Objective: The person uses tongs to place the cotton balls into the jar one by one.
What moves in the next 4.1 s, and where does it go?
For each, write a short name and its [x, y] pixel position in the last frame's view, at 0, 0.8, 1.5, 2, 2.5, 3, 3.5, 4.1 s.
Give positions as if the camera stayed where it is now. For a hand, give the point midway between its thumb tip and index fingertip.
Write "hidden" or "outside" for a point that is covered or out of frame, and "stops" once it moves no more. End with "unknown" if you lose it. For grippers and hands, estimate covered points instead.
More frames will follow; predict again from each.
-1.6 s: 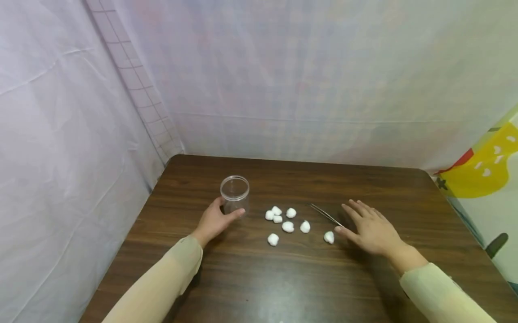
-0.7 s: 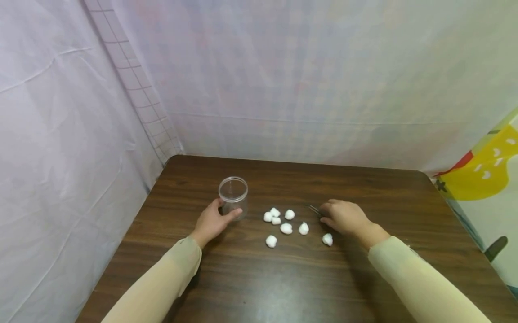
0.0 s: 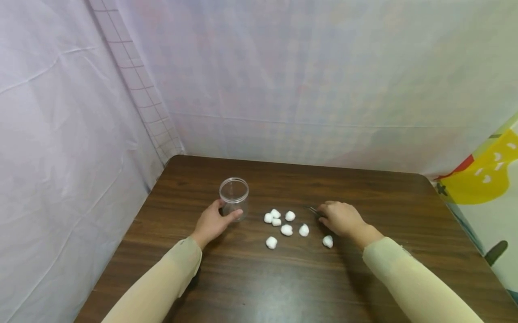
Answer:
metal tweezers: [320, 214] [323, 214] [339, 227] [341, 237] [342, 237] [342, 240] [340, 236] [316, 215]
white cotton ball: [328, 241] [328, 241] [328, 241] [328, 241] [328, 241] [329, 242] [327, 238] [303, 218]
right hand: [325, 214] [330, 215] [347, 229] [352, 237] [352, 237] [353, 240] [350, 236] [326, 215]

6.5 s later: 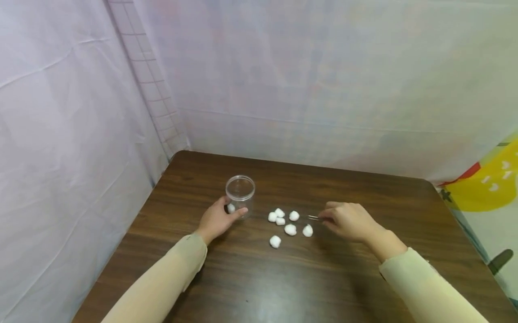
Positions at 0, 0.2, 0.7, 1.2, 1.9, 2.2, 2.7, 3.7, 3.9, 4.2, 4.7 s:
metal tweezers: [318, 218] [323, 225] [324, 230] [322, 233] [322, 233] [322, 233] [323, 232] [307, 208] [298, 198] [282, 183] [262, 181]
white cotton ball: [308, 231] [308, 231] [308, 231] [308, 231] [308, 231] [306, 231] [308, 230] [292, 207] [283, 198] [266, 184] [247, 183]
right hand: [327, 219] [334, 227] [337, 233] [334, 234] [333, 235] [333, 234] [335, 232] [319, 209] [310, 199] [293, 185] [274, 182]

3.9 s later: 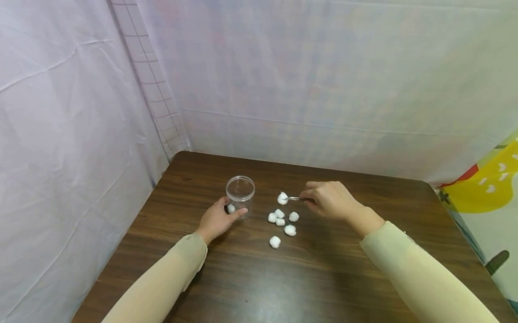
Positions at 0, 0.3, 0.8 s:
metal tweezers: [298, 198] [282, 184] [262, 182]
white cotton ball: [282, 198] [266, 185] [247, 183]
right hand: [309, 200] [293, 186] [274, 183]

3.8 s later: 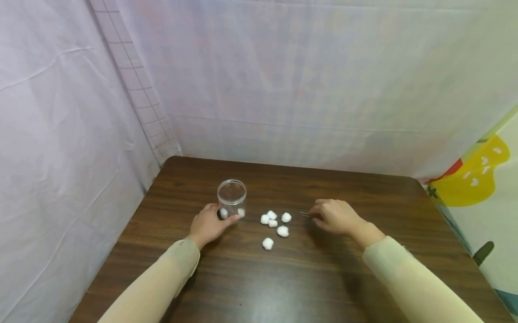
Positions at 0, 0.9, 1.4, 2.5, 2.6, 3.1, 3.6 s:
metal tweezers: [308, 214] [304, 214] [301, 215] [303, 214] [303, 213] [297, 204] [274, 183]
white cotton ball: [286, 217] [286, 217] [286, 217] [289, 217] [289, 215] [281, 207] [257, 187]
right hand: [318, 216] [313, 216] [310, 216] [314, 214] [314, 214] [308, 204] [285, 184]

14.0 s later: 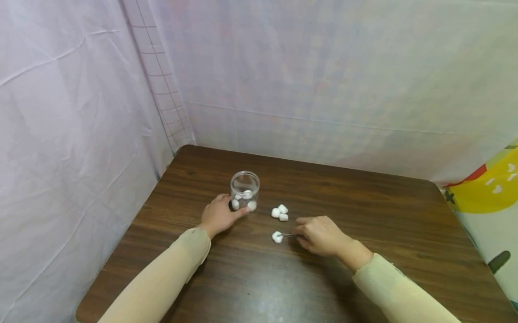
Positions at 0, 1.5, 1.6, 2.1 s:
metal tweezers: [291, 235] [299, 205] [298, 200] [278, 176]
white cotton ball: [278, 237] [285, 207] [283, 203] [263, 179]
right hand: [302, 235] [310, 206] [309, 201] [289, 178]

